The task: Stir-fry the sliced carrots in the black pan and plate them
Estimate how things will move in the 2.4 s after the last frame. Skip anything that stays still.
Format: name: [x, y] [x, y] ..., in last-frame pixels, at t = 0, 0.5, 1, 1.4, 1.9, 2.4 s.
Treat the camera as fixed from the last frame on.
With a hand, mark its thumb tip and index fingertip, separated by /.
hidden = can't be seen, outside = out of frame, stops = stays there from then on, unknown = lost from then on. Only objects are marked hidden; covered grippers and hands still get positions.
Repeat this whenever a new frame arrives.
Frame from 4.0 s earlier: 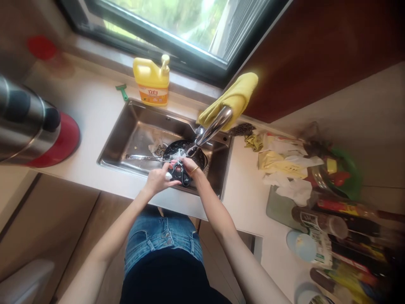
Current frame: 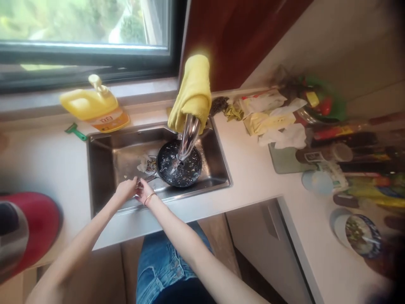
black pan with metal handle: [179, 164] [155, 163] [117, 196] [81, 209] outside hidden
left hand: [134, 188]/[137, 182] [126, 187]/[130, 171] outside/[106, 266] outside unknown
right hand: [140, 180]/[139, 184] [129, 171]/[126, 177] [77, 293]/[90, 291] outside outside unknown

